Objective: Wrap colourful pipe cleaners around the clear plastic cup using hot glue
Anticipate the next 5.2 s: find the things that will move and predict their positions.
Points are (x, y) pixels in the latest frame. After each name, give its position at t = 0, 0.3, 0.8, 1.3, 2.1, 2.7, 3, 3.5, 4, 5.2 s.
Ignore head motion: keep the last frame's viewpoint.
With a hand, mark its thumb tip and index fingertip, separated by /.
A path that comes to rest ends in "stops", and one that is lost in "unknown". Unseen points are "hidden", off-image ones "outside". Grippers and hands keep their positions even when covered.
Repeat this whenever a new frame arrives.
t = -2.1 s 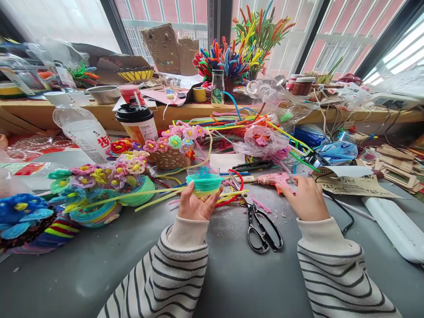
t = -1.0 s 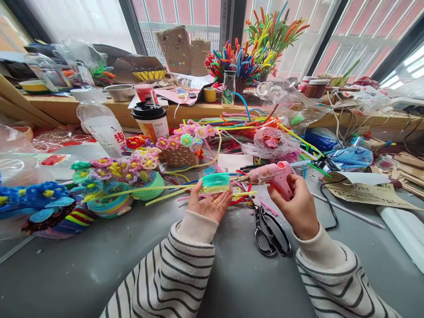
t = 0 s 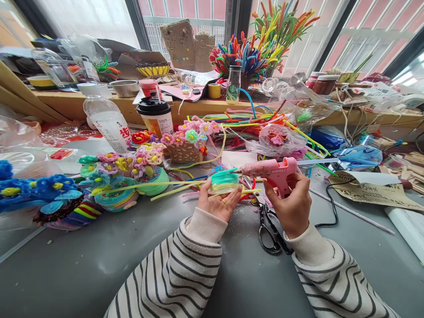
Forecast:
left hand: (212, 178)/(232, 181) (213, 178)/(233, 181) (213, 179)/(233, 184) (214, 178)/(233, 183) (213, 179)/(234, 184) (213, 178)/(234, 184) (213, 179)/(233, 184) (212, 178)/(232, 183) (213, 177)/(224, 176) (214, 178)/(237, 185)
right hand: (263, 182)/(285, 175) (262, 183)/(285, 175) (265, 184)/(286, 178) (266, 184)/(288, 178) (268, 185)/(291, 179) (269, 185)/(290, 182) (270, 186)/(291, 182) (271, 185)/(292, 183) (274, 183)/(294, 181) (270, 185)/(291, 179)

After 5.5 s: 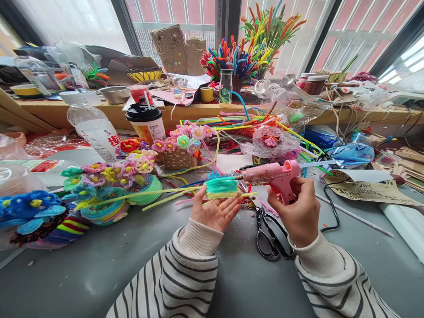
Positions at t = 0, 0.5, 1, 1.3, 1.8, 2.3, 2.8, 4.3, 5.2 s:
clear plastic cup wrapped in green and yellow pipe cleaners: (221, 187) (220, 187) (221, 188) (221, 187) (229, 193) (242, 207) (244, 209) (242, 206) (240, 200)
pink hot glue gun: (280, 175) (282, 176) (300, 171) (304, 188) (304, 192) (304, 197) stops
left hand: (208, 184)/(232, 191) (207, 185)/(230, 189) (208, 183)/(229, 185) (208, 183)/(230, 186) (216, 186)/(237, 191) (227, 198)/(246, 197) (230, 200)/(251, 198) (227, 189)/(255, 214) (238, 211)/(245, 190)
right hand: (266, 189)/(287, 183) (270, 188)/(291, 184) (287, 184)/(308, 179) (299, 198)/(309, 196) (274, 187)/(267, 181) (261, 230)/(255, 212) (263, 231)/(265, 220) (257, 216)/(261, 214) (251, 217)/(256, 213)

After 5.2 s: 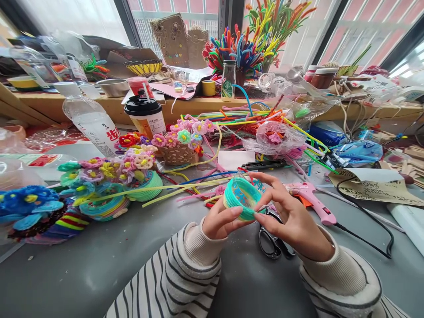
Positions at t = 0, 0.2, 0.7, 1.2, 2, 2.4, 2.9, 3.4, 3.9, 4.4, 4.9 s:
clear plastic cup wrapped in green and yellow pipe cleaners: (242, 199) (242, 200) (242, 199) (242, 199) (243, 197) (241, 198) (235, 193) (240, 194) (243, 195) stops
left hand: (241, 210)/(249, 189) (241, 209)/(248, 186) (240, 207)/(249, 189) (241, 206)/(250, 189) (234, 199)/(246, 189) (240, 197)/(250, 186) (235, 198)/(232, 185) (248, 215)/(229, 181) (250, 216)/(234, 181) stops
right hand: (255, 217)/(260, 213) (255, 216)/(260, 214) (254, 217)/(257, 213) (255, 216)/(257, 213) (258, 213)/(260, 210) (255, 216)/(256, 213) (253, 210)/(250, 201) (262, 204)/(256, 197) (262, 202)/(259, 202) (258, 205)/(253, 203) (259, 205)/(253, 203)

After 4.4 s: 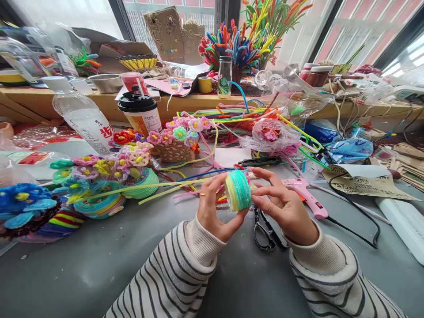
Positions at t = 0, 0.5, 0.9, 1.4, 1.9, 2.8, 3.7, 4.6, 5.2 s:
clear plastic cup wrapped in green and yellow pipe cleaners: (238, 190) (238, 190) (238, 190) (238, 190) (238, 190) (229, 208) (241, 193) stops
left hand: (244, 210)/(231, 177) (244, 209)/(231, 177) (244, 208)/(231, 177) (243, 209)/(230, 177) (245, 210)/(231, 179) (216, 191)/(241, 195) (246, 214)/(229, 180) stops
right hand: (252, 200)/(248, 198) (253, 200)/(248, 198) (253, 200)/(246, 197) (252, 199)/(248, 200) (252, 200)/(248, 201) (281, 189)/(269, 186) (261, 194)/(248, 201) (260, 194)/(249, 200) (259, 194)/(245, 193)

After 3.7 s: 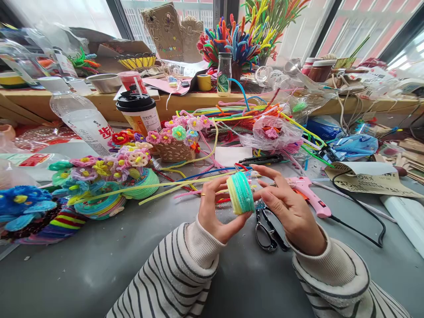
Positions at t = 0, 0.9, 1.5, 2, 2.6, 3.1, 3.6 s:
clear plastic cup wrapped in green and yellow pipe cleaners: (242, 193) (243, 193) (242, 194) (237, 190) (239, 218) (229, 223) (227, 223)
left hand: (247, 214)/(229, 180) (249, 215)/(232, 181) (247, 214)/(229, 181) (240, 199)/(226, 184) (165, 209)/(163, 213) (180, 190)/(180, 198) (229, 128)/(228, 125)
right hand: (262, 193)/(248, 201) (261, 194)/(250, 200) (260, 193)/(245, 193) (253, 195)/(251, 199) (257, 216)/(255, 218) (237, 225)/(227, 220) (253, 209)/(244, 208)

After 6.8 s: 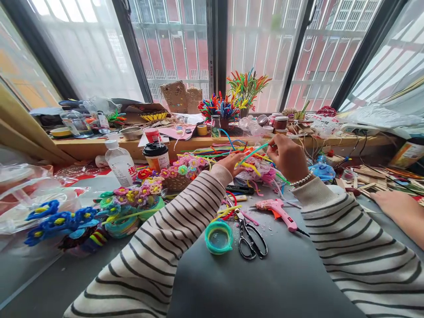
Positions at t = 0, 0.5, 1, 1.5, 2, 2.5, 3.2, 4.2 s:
mint green pipe cleaner: (256, 150) (255, 163) (269, 163) (269, 164) (262, 168) (277, 167) (255, 171) (251, 187)
bent yellow pipe cleaner: (246, 165) (230, 172) (237, 167) (233, 167) (215, 164) (181, 139) (215, 165) (215, 171)
left hand: (243, 168)/(243, 157) (216, 171)/(214, 167) (213, 167)/(209, 163) (201, 160)/(201, 167) (169, 152)/(174, 159) (168, 150)/(170, 157) (210, 178)/(207, 179) (229, 199)/(229, 188)
right hand: (271, 146)/(269, 146) (278, 158)/(274, 157) (303, 160)/(300, 161) (297, 165)/(296, 165) (283, 174)/(279, 172) (297, 170)/(293, 170) (271, 177)/(268, 182) (271, 184)/(267, 183)

